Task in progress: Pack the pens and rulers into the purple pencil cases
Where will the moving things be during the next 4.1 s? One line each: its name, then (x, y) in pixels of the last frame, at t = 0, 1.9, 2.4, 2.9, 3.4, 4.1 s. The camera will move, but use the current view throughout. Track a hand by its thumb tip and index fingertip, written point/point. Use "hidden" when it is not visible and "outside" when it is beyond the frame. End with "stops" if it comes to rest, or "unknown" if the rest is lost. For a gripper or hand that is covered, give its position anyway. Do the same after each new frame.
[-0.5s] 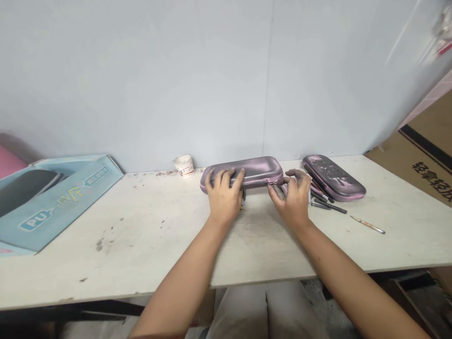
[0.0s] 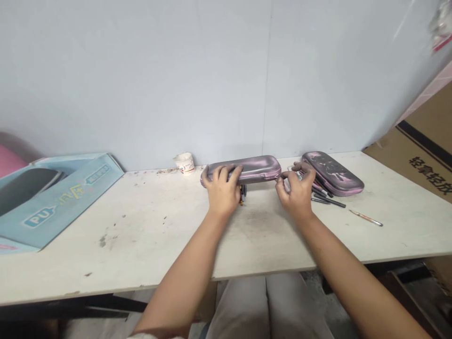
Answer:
purple pencil case with pink lining: (242, 170) (259, 174) (259, 185) (267, 184) (283, 187) (277, 187)
left hand: (236, 184)/(242, 167) (253, 177)/(249, 175) unknown

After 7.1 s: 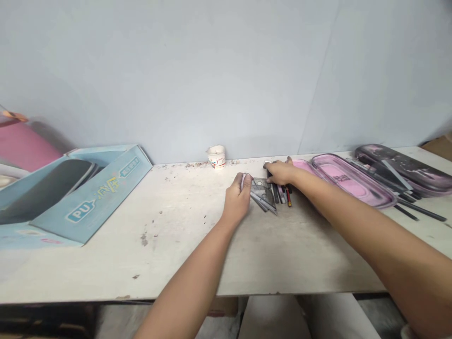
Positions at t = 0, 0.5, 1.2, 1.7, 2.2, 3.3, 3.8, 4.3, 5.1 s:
thick pale pink highlighter: (242, 182) (250, 185) (252, 188) (215, 184) (252, 182) (315, 180) (304, 182) (317, 177) (272, 183)
left hand: (249, 176)/(253, 182) (258, 181)/(256, 181) (257, 182)/(255, 187) (214, 172)/(221, 184) (255, 181)/(255, 185) (304, 189)/(302, 194) (297, 187)/(297, 190) (297, 173)/(298, 191) (246, 166)/(266, 173)
right hand: (267, 181)/(265, 171) (271, 165)/(268, 160) (258, 160)/(260, 155) (231, 192)/(229, 186) (281, 179)/(277, 172) (314, 177)/(313, 174) (308, 178)/(306, 180) (318, 178)/(300, 176) (297, 187)/(282, 197)

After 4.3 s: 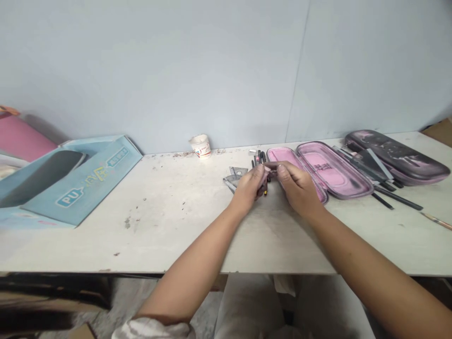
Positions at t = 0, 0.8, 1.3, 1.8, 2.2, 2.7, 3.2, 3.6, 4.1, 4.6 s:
thick pale pink highlighter: (267, 169) (229, 175) (230, 174) (293, 144) (347, 165) (344, 169) (342, 173) stops
short black marker: (253, 173) (253, 173) (253, 173) (253, 173) (253, 173) (255, 170) (255, 166) (309, 151) (335, 166) hidden
white and pink pen: (258, 173) (258, 173) (258, 173) (258, 173) (258, 173) (258, 173) (258, 173) (258, 173) (257, 167) (256, 162)
left hand: (264, 165)/(268, 183) (215, 158)/(233, 165) (215, 157)/(233, 164) (308, 159)/(305, 158) (335, 200)/(331, 188) (261, 180)/(257, 174) (249, 175)/(252, 177) (301, 186)/(302, 183) (293, 172)/(286, 168) (253, 173)/(251, 176)
right hand: (278, 170)/(265, 168) (260, 179)/(249, 189) (260, 178)/(248, 189) (309, 156)/(300, 157) (357, 167)/(353, 161) (332, 176)/(327, 170) (263, 171)/(262, 174) (307, 162)/(307, 162) (336, 169)/(342, 168) (311, 158)/(311, 156)

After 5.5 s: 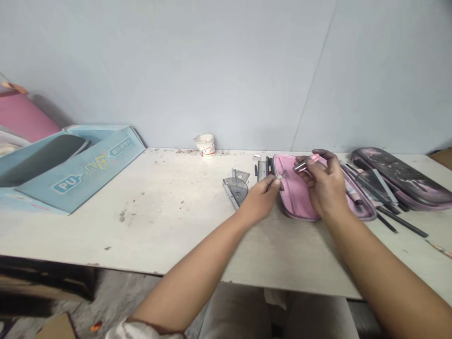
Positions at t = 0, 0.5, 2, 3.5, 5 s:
white and pink pen: (293, 170) (275, 174) (261, 204) (262, 178) (272, 168)
left hand: (281, 180)/(281, 191) (262, 167)/(260, 167) (234, 165)/(228, 166) (261, 183)/(266, 174) (253, 179)/(259, 176)
right hand: (308, 163)/(314, 157) (287, 175)/(288, 185) (255, 172)/(259, 172) (266, 173)/(269, 165) (287, 167)/(281, 164)

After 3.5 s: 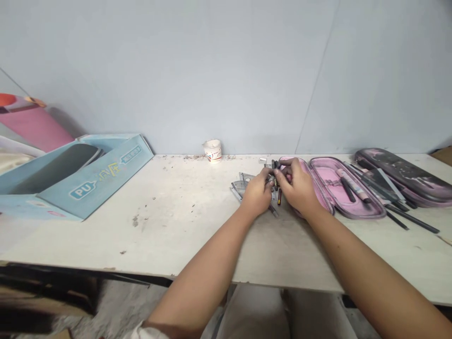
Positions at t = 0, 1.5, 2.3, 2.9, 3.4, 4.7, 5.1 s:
white and pink pen: (271, 179) (281, 169) (290, 183) (289, 175) (292, 178) (302, 169) (277, 166)
left hand: (271, 184)/(275, 175) (262, 181)/(268, 177) (276, 186)/(281, 179) (272, 184)/(277, 174) (276, 186)/(281, 176) (285, 180)/(285, 173) (284, 173)/(291, 171)
right hand: (276, 173)/(278, 166) (296, 166)/(289, 165) (309, 171)/(309, 183) (306, 177)/(303, 178) (303, 179)/(300, 173) (318, 165)/(321, 186) (299, 177)/(301, 189)

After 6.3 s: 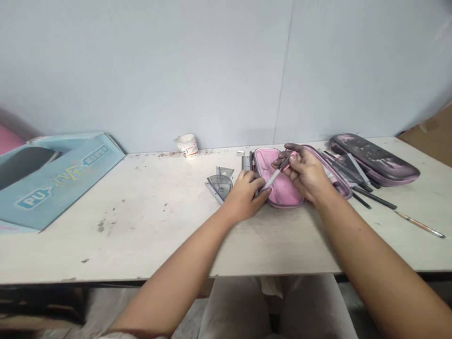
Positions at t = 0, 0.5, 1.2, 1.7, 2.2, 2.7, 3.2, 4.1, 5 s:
white and pink pen: (275, 175) (272, 184) (322, 168) (321, 173) (320, 178) stops
black pen with red markings: (254, 162) (254, 162) (254, 162) (254, 162) (254, 162) (249, 168) (285, 172) (329, 172) (309, 178)
left hand: (270, 192)/(266, 194) (275, 183)/(277, 199) (318, 203)/(303, 187) (295, 179)/(296, 171) (254, 194)/(254, 175) (253, 193)/(246, 182) (285, 171)/(280, 176) (262, 172)/(265, 170) (232, 175)/(234, 172)
right hand: (286, 155)/(286, 148) (278, 157)/(268, 167) (316, 169)/(322, 170) (308, 167)/(312, 164) (253, 183)/(253, 174) (257, 184)/(262, 181) (289, 178)/(289, 175) (329, 182)/(331, 177) (237, 167)/(244, 164)

